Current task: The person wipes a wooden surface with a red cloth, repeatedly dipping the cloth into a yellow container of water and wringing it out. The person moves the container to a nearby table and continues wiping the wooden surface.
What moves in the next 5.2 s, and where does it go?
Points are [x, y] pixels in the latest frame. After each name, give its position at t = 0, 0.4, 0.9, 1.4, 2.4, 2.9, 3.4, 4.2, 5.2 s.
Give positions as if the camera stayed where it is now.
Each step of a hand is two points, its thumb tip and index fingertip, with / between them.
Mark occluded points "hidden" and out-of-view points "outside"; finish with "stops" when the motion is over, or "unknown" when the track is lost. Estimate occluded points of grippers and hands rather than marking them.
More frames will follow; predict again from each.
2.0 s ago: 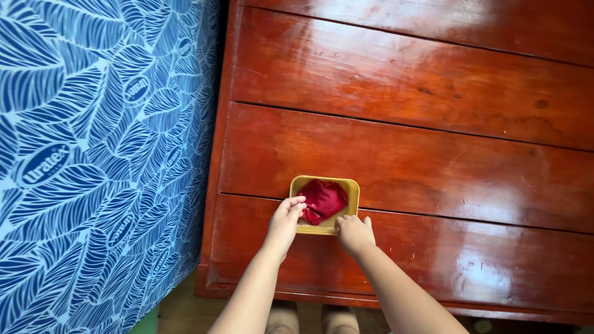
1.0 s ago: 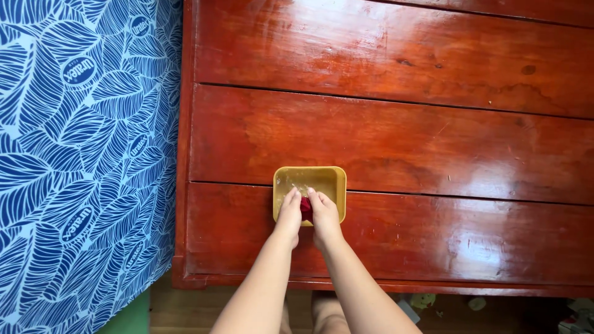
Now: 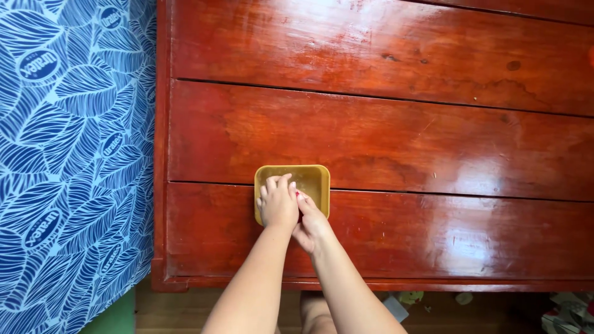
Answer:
red cloth: [297, 198] [303, 189] [303, 185] [292, 196] [173, 181] [164, 90] [163, 203] [218, 142] [116, 237]
left hand: [294, 185]/[290, 178] [282, 184]/[285, 182] [283, 188]/[289, 186] [275, 196]/[284, 194] [170, 186]/[175, 180] [164, 200]/[168, 190] [166, 211]/[169, 202] [185, 220]/[188, 209] [162, 255]/[164, 245]
right hand: [301, 194]/[290, 189] [293, 182]/[291, 185] [295, 174]/[295, 187] [308, 178]/[304, 196] [231, 164]/[235, 163] [201, 110]/[198, 92] [219, 247]/[202, 222] [265, 169]/[257, 153] [191, 225]/[178, 222]

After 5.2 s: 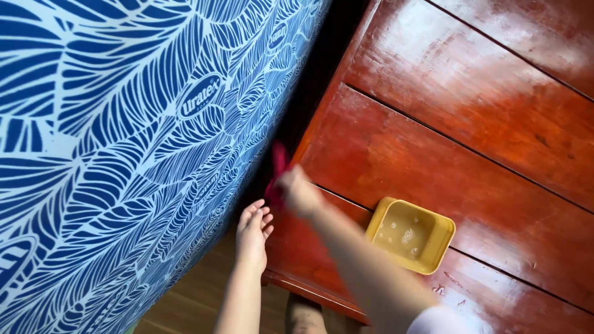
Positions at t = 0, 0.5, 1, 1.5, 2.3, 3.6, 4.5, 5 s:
red cloth: [278, 178] [259, 260] [303, 252] [366, 274] [418, 270] stops
yellow plastic container: [410, 236] [410, 236] [410, 236] [410, 236] [416, 216] outside outside outside
left hand: [260, 211]/[263, 202] [249, 222]/[253, 213] [307, 216]/[310, 209] [332, 229]/[331, 218] [337, 222]/[335, 200] [405, 259]/[412, 253] [592, 324]/outside outside
right hand: [286, 196]/[277, 188] [267, 278]/[261, 258] [301, 263]/[303, 248] [344, 275]/[355, 269] [404, 237]/[396, 230] outside outside outside

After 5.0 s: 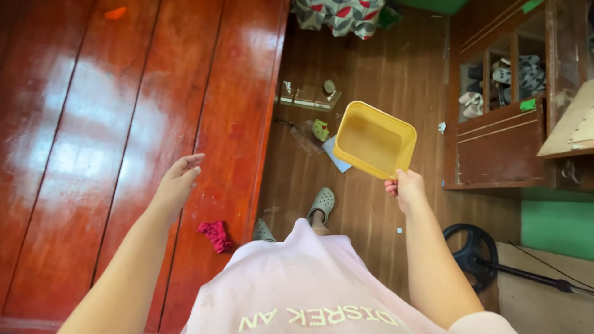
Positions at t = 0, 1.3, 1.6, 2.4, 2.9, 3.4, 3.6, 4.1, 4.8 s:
yellow plastic container: [375, 140] [406, 74] [402, 44] outside outside outside outside outside outside
left hand: [198, 170]/[203, 158] [265, 50]/[266, 44] [268, 25]/[270, 21] outside outside outside outside outside [218, 67]/[210, 66]
right hand: [399, 170]/[390, 174] [425, 116]/[415, 122] [421, 91]/[411, 97] [382, 29]/[375, 35] [374, 23]/[369, 26] [358, 24]/[355, 27] [356, 21]/[352, 25] [350, 22]/[350, 23] [296, 31]/[288, 36]

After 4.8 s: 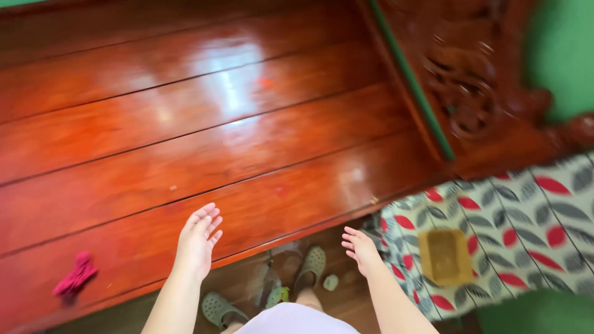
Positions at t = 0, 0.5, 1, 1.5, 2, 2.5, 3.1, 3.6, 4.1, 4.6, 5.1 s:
red cloth: [76, 276] [76, 276] [76, 276] [76, 276] [76, 276] [76, 276] [76, 276] [101, 250] [36, 251] [41, 265] [75, 259]
left hand: [207, 217]/[212, 206] [42, 300]/[47, 285] outside outside outside [18, 290]/[25, 283] [75, 274]/[81, 268] [97, 270]/[103, 264] [106, 264]/[106, 264] [82, 287]/[77, 282] [98, 267]/[96, 262]
right hand: [351, 237]/[346, 228] [242, 228]/[236, 221] [169, 224]/[164, 219] [142, 215]/[138, 214] [129, 219]/[127, 220] [143, 243]/[142, 242] [142, 265]/[137, 262] [150, 263]/[150, 262] [95, 254]/[101, 252] [105, 270]/[97, 266] [112, 286]/[105, 281]

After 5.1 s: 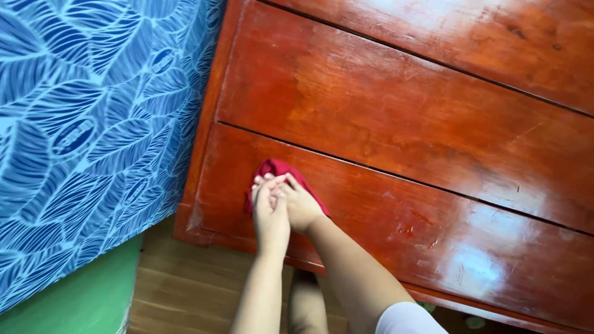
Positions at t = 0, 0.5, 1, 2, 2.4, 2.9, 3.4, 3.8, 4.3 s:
red cloth: [283, 188] [444, 185] [331, 174] [465, 183] [304, 129] [427, 93] [495, 238] [485, 255] [329, 185]
left hand: [282, 193]/[282, 180] [321, 175]/[326, 163] [318, 167]/[322, 153] [326, 144]/[334, 131] [331, 145]/[341, 128] [352, 129]/[362, 119] [388, 158]/[397, 151] [382, 170]/[391, 163] [364, 174]/[374, 167]
right hand: [273, 217]/[259, 192] [426, 186]/[447, 168] [300, 196]/[295, 175] [449, 176]/[479, 171] [291, 144]/[285, 118] [404, 105]/[411, 75] [471, 231]/[501, 229] [465, 242]/[489, 243] [298, 201]/[305, 176]

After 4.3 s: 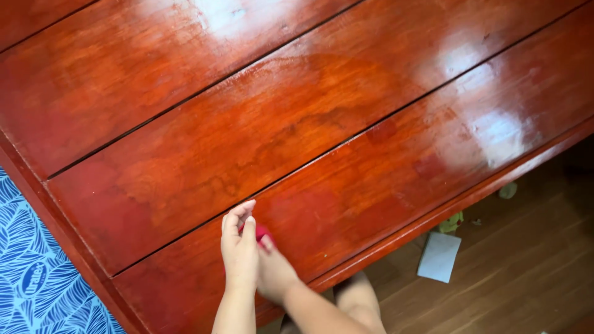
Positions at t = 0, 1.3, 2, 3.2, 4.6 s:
red cloth: [258, 236] [294, 255] [237, 292] [437, 194] [356, 184]
left hand: [249, 219]/[253, 206] [253, 230]/[258, 218] [194, 286]/[197, 272] [363, 234]/[369, 223] [324, 203]/[309, 184]
right hand: [254, 267]/[242, 245] [297, 281]/[284, 254] [239, 301]/[228, 296] [443, 206]/[430, 198] [374, 176]/[378, 162]

